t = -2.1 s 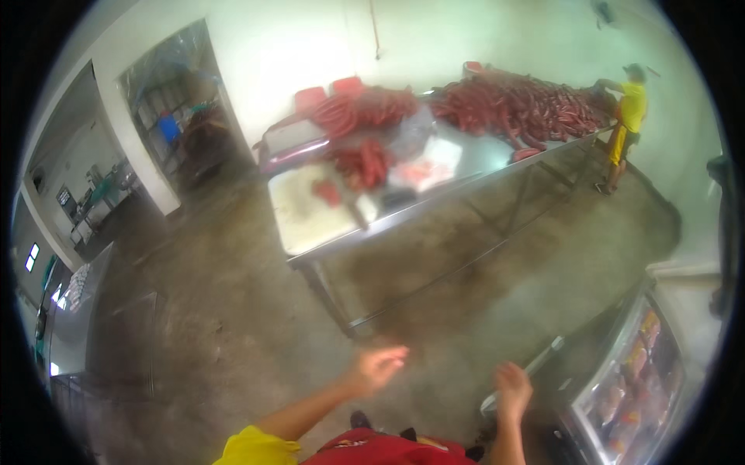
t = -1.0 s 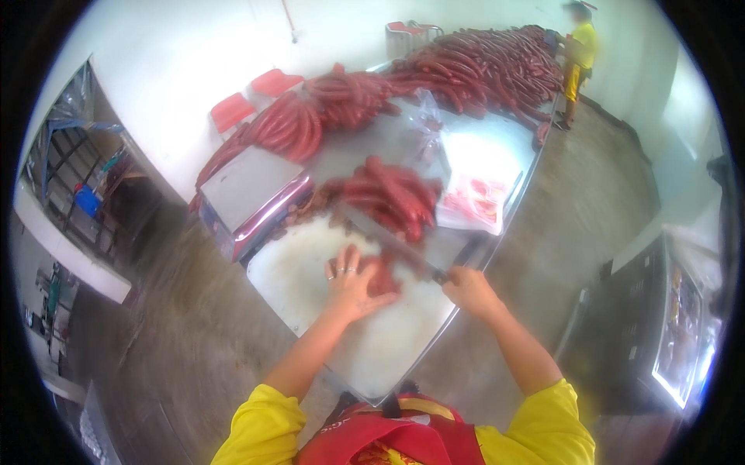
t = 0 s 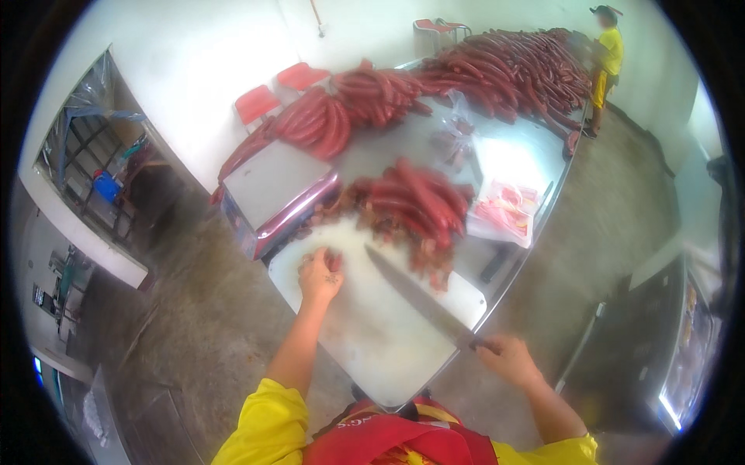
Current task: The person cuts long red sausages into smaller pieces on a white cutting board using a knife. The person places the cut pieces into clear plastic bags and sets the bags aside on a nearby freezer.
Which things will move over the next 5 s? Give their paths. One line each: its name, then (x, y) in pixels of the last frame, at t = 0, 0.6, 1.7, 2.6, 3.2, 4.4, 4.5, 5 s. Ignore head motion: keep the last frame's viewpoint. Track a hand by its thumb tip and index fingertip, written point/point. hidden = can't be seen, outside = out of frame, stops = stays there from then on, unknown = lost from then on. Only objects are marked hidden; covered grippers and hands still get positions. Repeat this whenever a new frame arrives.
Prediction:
long kitchen knife: (428, 305) (404, 297) (472, 330) (350, 317) (357, 317) (353, 315) (348, 302) (356, 290)
small bunch of sausage slices: (329, 262) (272, 188) (266, 183) stops
long red sausage: hidden hidden (365, 188) (322, 292) (314, 290) (316, 276) (317, 277) (308, 289)
left hand: (340, 270)/(324, 252) (275, 188)/(270, 168) (378, 178)/(383, 169) (330, 291)/(331, 271) (334, 284)/(333, 277) (319, 288)/(324, 266) (317, 291)/(325, 267) (310, 304)/(328, 281)
right hand: (480, 349)/(482, 344) (445, 358)/(449, 357) (419, 390)/(429, 391) (370, 386)/(389, 385) (362, 381)/(371, 390) (381, 387)/(396, 389) (378, 371)/(394, 374) (396, 350)/(411, 356)

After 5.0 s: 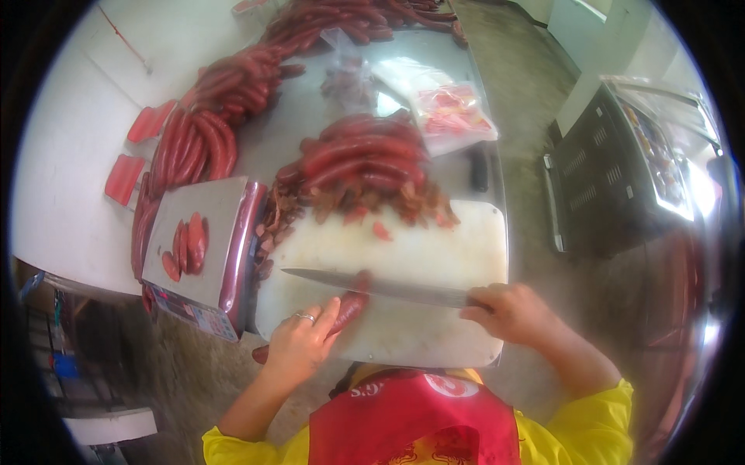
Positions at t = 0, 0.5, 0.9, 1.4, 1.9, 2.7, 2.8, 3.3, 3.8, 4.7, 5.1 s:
long kitchen knife: (390, 289) (409, 279) (439, 224) (456, 316) (408, 289) (463, 328) (448, 320) (460, 337) (447, 336) (369, 293) (413, 328)
long red sausage: (322, 325) (312, 324) (372, 316) (375, 293) (370, 296) (357, 291) (356, 291) (344, 290) (338, 291) (323, 292) (314, 292)
left hand: (335, 337)/(336, 301) (328, 334)/(315, 301) (403, 344)/(404, 299) (409, 315)/(402, 308) (413, 316)/(405, 309) (405, 311)/(398, 307) (405, 311)/(398, 306) (396, 313)/(386, 307) (381, 314)/(374, 309) (360, 312)/(354, 307) (350, 308)/(344, 303)
right hand: (468, 313)/(478, 307) (477, 294)/(484, 311) (512, 284)/(515, 298) (542, 349)/(556, 353) (491, 323)/(504, 325) (546, 367)/(549, 371) (515, 358)/(521, 357) (537, 373)/(549, 375) (519, 375)/(529, 375) (441, 334)/(458, 335) (474, 367)/(495, 369)

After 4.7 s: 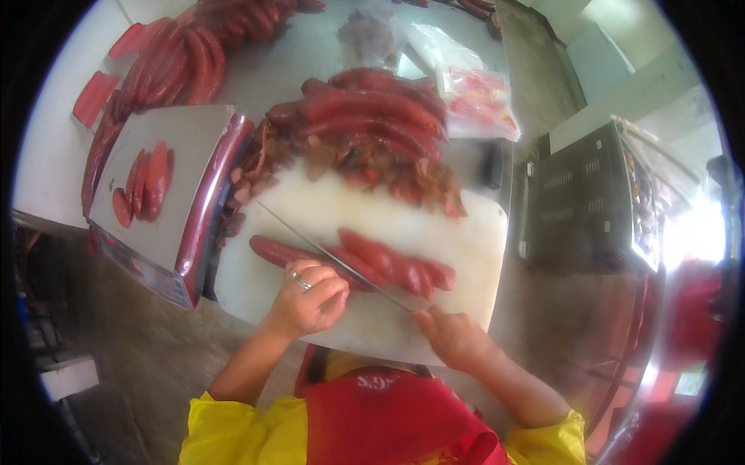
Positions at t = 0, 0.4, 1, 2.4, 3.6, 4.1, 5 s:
long kitchen knife: (352, 271) (394, 317) (357, 301) (325, 289) (472, 286) (457, 245) (470, 217)
long red sausage: (303, 264) (291, 261) (285, 259) (263, 259) hidden hidden hidden
handful of sausage slices: hidden hidden hidden (319, 248) (348, 250) (247, 180) (163, 174)
left hand: (342, 292)/(339, 288) (330, 286)/(326, 280) (313, 284)/(311, 274) (270, 266)/(266, 254) (364, 273)/(355, 219) (267, 204)/(263, 171) (443, 285)/(455, 244)
right hand: (426, 329)/(440, 331) (456, 369)/(474, 372) (422, 358)/(442, 362) (385, 357)/(400, 357) (509, 354)/(498, 376) (499, 322)/(489, 353) (498, 319)/(476, 343)

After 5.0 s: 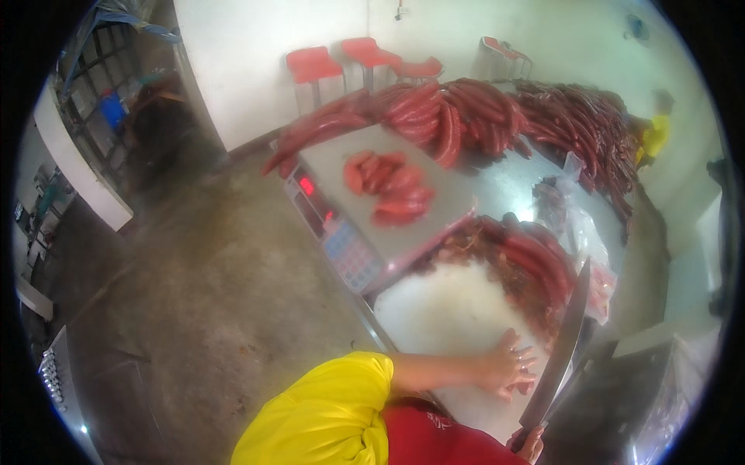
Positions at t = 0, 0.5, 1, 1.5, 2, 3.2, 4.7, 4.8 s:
long kitchen knife: (562, 351) (543, 371) (526, 357) (532, 361) (528, 338) hidden (537, 326) (537, 326)
red sausage slice: hidden (485, 278) (432, 246) (482, 334) (509, 337) stops
clear plastic bag with printed label: hidden hidden hidden hidden (604, 290) (550, 335) (492, 309) (492, 308)
left hand: (511, 394)/(536, 370) (487, 288)/(492, 279) (424, 253)/(414, 237) (475, 339)/(475, 325) (486, 337)/(489, 322) (515, 344)/(516, 333) (407, 305)/(400, 305) (407, 306)/(400, 304)
right hand: (543, 423)/(515, 439) (530, 433)/(505, 447) (520, 419)/(497, 435) (516, 428)/(499, 440) (542, 394)/(544, 404) (593, 331)/(581, 329) (564, 358)/(568, 355) (567, 355)/(572, 353)

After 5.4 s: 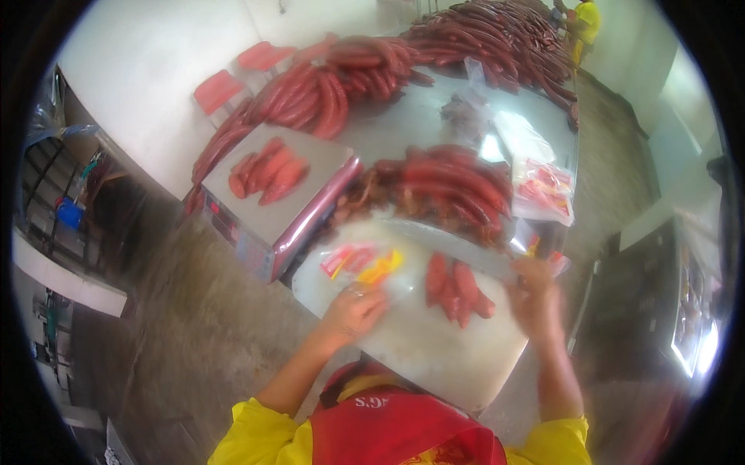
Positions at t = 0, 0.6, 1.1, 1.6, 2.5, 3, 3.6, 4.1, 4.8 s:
clear plastic bag with printed label: (363, 267) (350, 259) (347, 264) (347, 258) (365, 264) (348, 262) (350, 279) (349, 264) (351, 265)
red sausage slice: hidden (285, 183) (316, 185) (405, 319) (389, 299) hidden hidden hidden hidden
red sausage slice: hidden hidden (286, 193) (286, 193) (286, 193) (286, 193) (283, 194) (395, 276) (386, 283)
left hand: (388, 305)/(386, 290) (398, 306)/(400, 289) (387, 313)/(395, 298) (376, 286)/(385, 271) (377, 317)/(394, 308) (373, 304)/(380, 274) (395, 308)/(400, 276) (375, 287)/(388, 282) (384, 304)/(403, 278)
right hand: (509, 283)/(517, 266) (301, 188)/(291, 173) (318, 193)/(321, 182) (404, 326)/(405, 313) (387, 321)/(387, 309) (379, 302)/(375, 286) (300, 202)/(311, 184) (409, 290)/(416, 274) (387, 289)/(388, 283)

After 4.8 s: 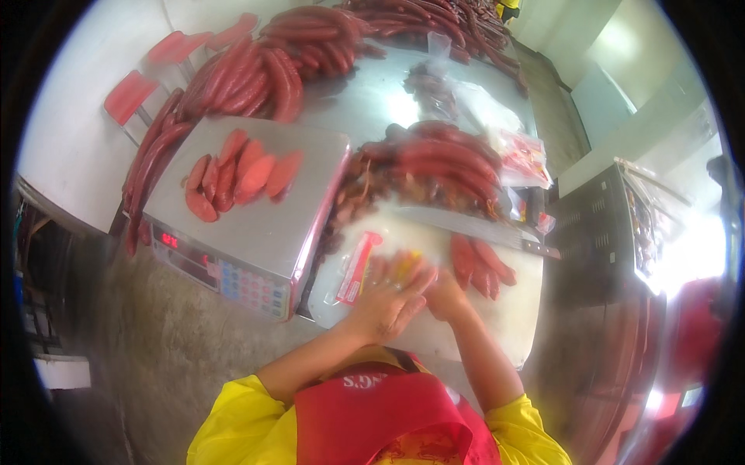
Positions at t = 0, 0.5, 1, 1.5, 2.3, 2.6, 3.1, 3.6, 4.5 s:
clear plastic bag with printed label: (378, 272) (375, 273) (376, 275) (370, 272) (374, 268) (378, 268) (389, 292) (379, 279) (377, 274)
red sausage slice: (284, 173) (284, 173) (372, 209) (434, 295) hidden hidden hidden hidden hidden
red sausage slice: (255, 178) (255, 178) (255, 178) (255, 178) (255, 178) (255, 178) (276, 194) (460, 313) (419, 287)
left hand: (422, 301)/(431, 270) (424, 302)/(419, 264) (422, 298)/(419, 261) (404, 276)/(406, 250) (420, 295)/(430, 265) (425, 292)/(426, 258) (399, 284)/(398, 269) (425, 299)/(419, 274) (427, 300)/(405, 253)
right hand: (412, 284)/(407, 277) (365, 196)/(370, 188) (379, 230)/(376, 212) (441, 308)/(446, 298) (405, 282)/(407, 268) (440, 286)/(441, 278) (293, 199)/(283, 181) (467, 315)/(464, 303) (419, 279)/(417, 285)

